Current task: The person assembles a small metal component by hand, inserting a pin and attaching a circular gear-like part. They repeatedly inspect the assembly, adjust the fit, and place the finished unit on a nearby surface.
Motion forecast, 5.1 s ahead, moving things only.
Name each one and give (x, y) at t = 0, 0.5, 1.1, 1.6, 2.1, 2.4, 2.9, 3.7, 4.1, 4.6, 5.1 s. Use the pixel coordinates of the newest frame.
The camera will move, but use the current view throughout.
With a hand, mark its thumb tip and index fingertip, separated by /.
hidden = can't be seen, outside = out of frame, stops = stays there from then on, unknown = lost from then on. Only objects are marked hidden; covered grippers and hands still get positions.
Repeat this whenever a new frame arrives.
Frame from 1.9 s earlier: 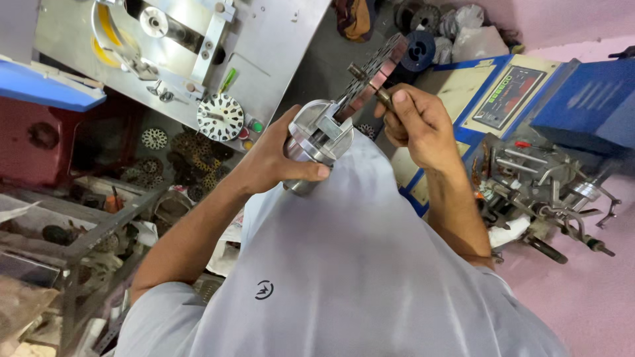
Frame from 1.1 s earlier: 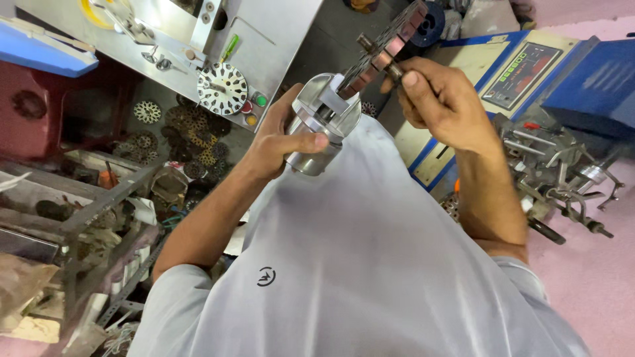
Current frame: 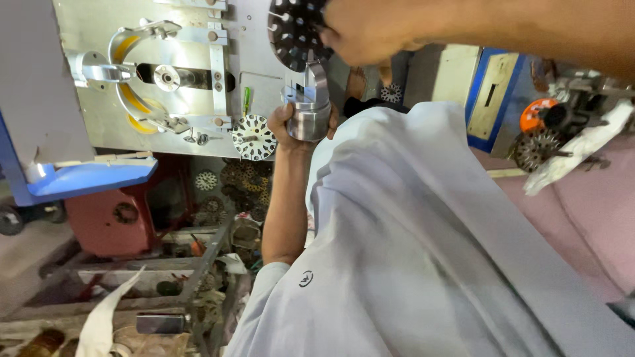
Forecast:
dark slotted stator disc with shaft: (298, 32) (492, 116) (498, 104) (488, 54) outside outside outside outside stops
steel cylindrical base: (309, 122) (404, 159) (444, 154) (431, 152) (378, 153) (315, 128) (243, 84) (224, 92) (220, 86) (220, 86) (257, 41)
round metal flange with hub: (308, 99) (434, 148) (482, 132) (463, 120) (348, 137) (277, 126) (215, 85) (196, 100) (195, 97) (195, 97) (235, 43)
curved metal guide block: (316, 81) (410, 134) (415, 126) (408, 111) (349, 103) (310, 94) (288, 57) (279, 62) (270, 57) (270, 57) (296, 19)
long hex key: (262, 75) (262, 75) (262, 75) (262, 75) (262, 75) (262, 75) (262, 75) (262, 75) (262, 75) (271, 49) (279, 25)
left hand: (284, 105)/(327, 84) (399, 180)/(398, 126) (404, 162)/(410, 121) (407, 155)/(404, 104) (389, 149)/(325, 116) (351, 109)/(292, 117) (305, 59)/(271, 60) (290, 54)/(249, 69) (271, 94)/(260, 106) (310, 82)/(302, 81) (307, 37)/(285, 3)
right hand: (333, 26)/(351, 24) (483, 163)/(488, 173) (487, 150)/(475, 140) (514, 81)/(483, 95) outside outside outside outside (295, 57)/(299, 49) (283, 63)/(278, 60) (314, 15)/(313, 5)

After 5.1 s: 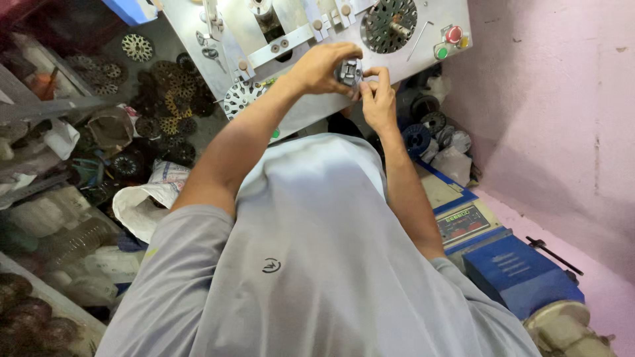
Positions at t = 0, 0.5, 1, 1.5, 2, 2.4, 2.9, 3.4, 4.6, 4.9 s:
steel cylindrical base: (347, 77) (353, 71) (357, 66) (348, 60) (346, 68) (347, 64) (352, 60) (347, 60) (343, 67) (347, 68)
round metal flange with hub: (348, 72) (354, 63) (361, 60) (353, 54) (348, 62) (348, 58) (354, 53) (349, 54) (343, 62) (348, 64)
curved metal guide block: (350, 70) (348, 71) (348, 67) (340, 61) (337, 67) (343, 64) stops
long hex key: (365, 79) (360, 74) (367, 71) (374, 67) (348, 75) (353, 67) (360, 43) (368, 65) (353, 51) (365, 45)
left hand: (352, 94)/(360, 55) (356, 79)/(348, 52) (349, 85)/(355, 59) (359, 62)/(333, 63) (352, 83)/(345, 42) (355, 77)/(348, 40) (358, 80)/(352, 36) (353, 79)/(345, 42) (355, 83)/(344, 45) (353, 85)/(351, 46)
right hand: (364, 81)/(368, 73) (361, 70)/(358, 62) (372, 65)/(364, 65) (387, 66)/(381, 51) (358, 78)/(349, 61) (363, 73)/(351, 58) (377, 37)/(370, 31) (365, 52)/(368, 45) (356, 56)/(361, 44) (369, 47)/(366, 43)

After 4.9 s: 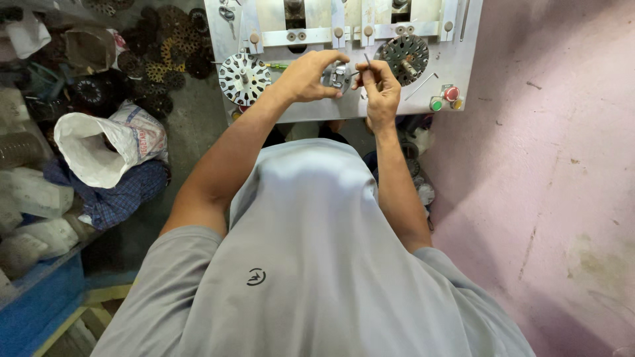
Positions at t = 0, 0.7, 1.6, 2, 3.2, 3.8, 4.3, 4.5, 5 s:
long hex key: (363, 67) (372, 74) (361, 76) (357, 68) (350, 59) (357, 67) (362, 74) (357, 74) (375, 75)
left hand: (337, 99)/(348, 62) (348, 91)/(337, 61) (344, 93)/(352, 58) (341, 87)/(346, 56) (319, 74)/(313, 64) (336, 97)/(339, 56) (337, 98)/(340, 54) (336, 98)/(341, 55) (339, 99)/(330, 65)
right hand: (364, 70)/(361, 65) (373, 72)/(377, 72) (355, 77)/(357, 69) (348, 73)/(366, 58) (352, 73)/(356, 78) (364, 55)/(367, 58) (351, 70)/(353, 67) (348, 76)/(343, 71) (377, 73)/(381, 74)

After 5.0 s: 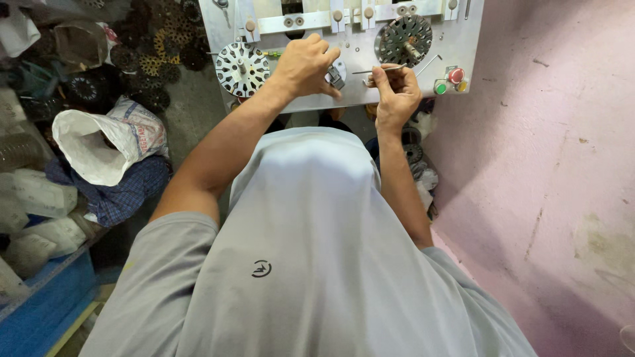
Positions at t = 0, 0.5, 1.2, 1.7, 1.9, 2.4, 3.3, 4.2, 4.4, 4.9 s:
steel cylindrical base: (333, 78) (330, 71) (313, 84) stops
round metal flange with hub: (334, 74) (331, 67) (326, 70) (323, 68) (322, 66) (320, 69) (315, 88) (325, 106) (299, 121) (284, 137)
curved metal guide block: (335, 76) (335, 67) (329, 72) (327, 67) (328, 65) (325, 67) (321, 87) hidden hidden hidden
long hex key: (375, 70) (365, 72) (370, 69) (350, 56) stops
left hand: (338, 95)/(328, 60) (335, 84)/(329, 57) (323, 68)/(322, 38) (310, 67)/(312, 52) (311, 71)/(308, 48) (310, 68)/(307, 61) (280, 8)/outside (285, 69)/(309, 68) (276, 88)/(318, 104) (263, 107)/(285, 116)
right hand: (377, 68)/(382, 69) (350, 73)/(358, 77) (371, 59)/(385, 55) (338, 81)/(340, 70) (335, 73)/(344, 65) (336, 68)/(341, 60) (297, 13)/outside (344, 109)/(325, 109) (323, 117)/(310, 117) (293, 114)/(279, 119)

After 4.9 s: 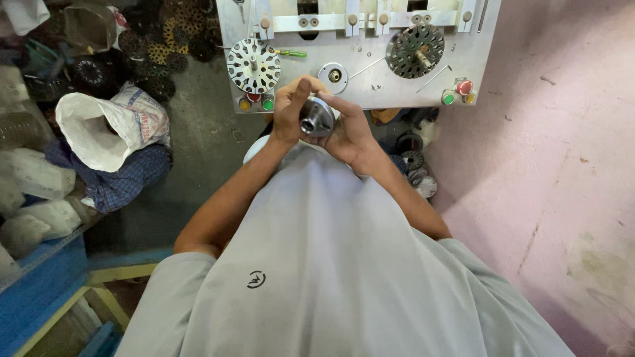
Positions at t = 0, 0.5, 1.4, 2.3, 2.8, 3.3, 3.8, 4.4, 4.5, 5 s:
round metal flange with hub: (316, 117) (320, 104) (326, 56) (329, 37) (326, 37) (336, 103) (360, 96) (372, 96) (371, 98) (365, 102)
long hex key: (366, 68) (366, 68) (368, 76) (336, 62) (334, 70) (360, 104) (403, 102) (410, 106) (417, 105) (401, 92)
left hand: (304, 82)/(320, 96) (312, 70)/(323, 86) (300, 33)/(333, 33) outside/(327, 11) (349, 30)/outside (367, 72)/(357, 96) (373, 58)/(380, 95) (386, 57)/(382, 98) (387, 58)/(384, 98) (379, 61)/(375, 103)
right hand: (329, 95)/(312, 100) (312, 80)/(336, 67) (376, 69)/(376, 75) (339, 79)/(342, 47) (337, 83)/(342, 55) (359, 119)/(344, 102) (402, 104)/(413, 105) (398, 108)/(404, 98) (394, 113)/(413, 93) (397, 105)/(400, 82)

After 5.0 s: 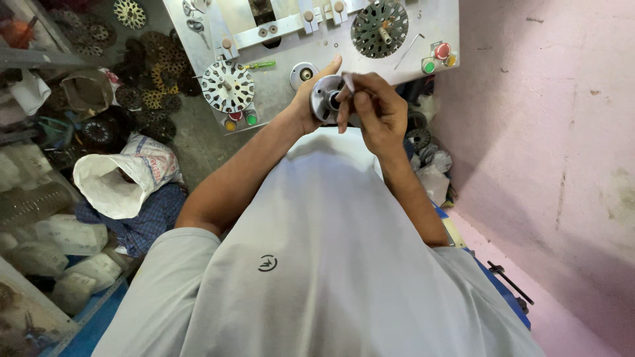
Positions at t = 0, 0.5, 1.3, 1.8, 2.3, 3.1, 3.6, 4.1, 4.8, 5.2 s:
round metal flange with hub: (331, 99) (317, 97) (298, 94) (294, 91) (314, 74) (290, 51) (290, 40) (292, 29) stops
curved metal guide block: hidden hidden hidden hidden (292, 74) (254, 100) (276, 94) (302, 90) (285, 63) (325, 56)
long hex key: (349, 87) (349, 96) (330, 48) (336, 50) stops
left hand: (332, 55)/(341, 96) (321, 55)/(336, 94) (299, 54)/(316, 80) (291, 43)/(313, 69) (272, 37)/(293, 65) (234, 71)/(259, 86) (263, 64)/(285, 82) (302, 61)/(310, 78) (299, 62)/(294, 57) (296, 51)/(330, 51)
right hand: (353, 99)/(349, 75) (345, 93)/(339, 82) (336, 46)/(330, 43) (305, 103)/(310, 77) (338, 66)/(348, 51) (319, 51)/(299, 46) (312, 45)/(291, 36) (335, 51)/(332, 45) (400, 41)/(410, 45) (404, 44)/(408, 35)

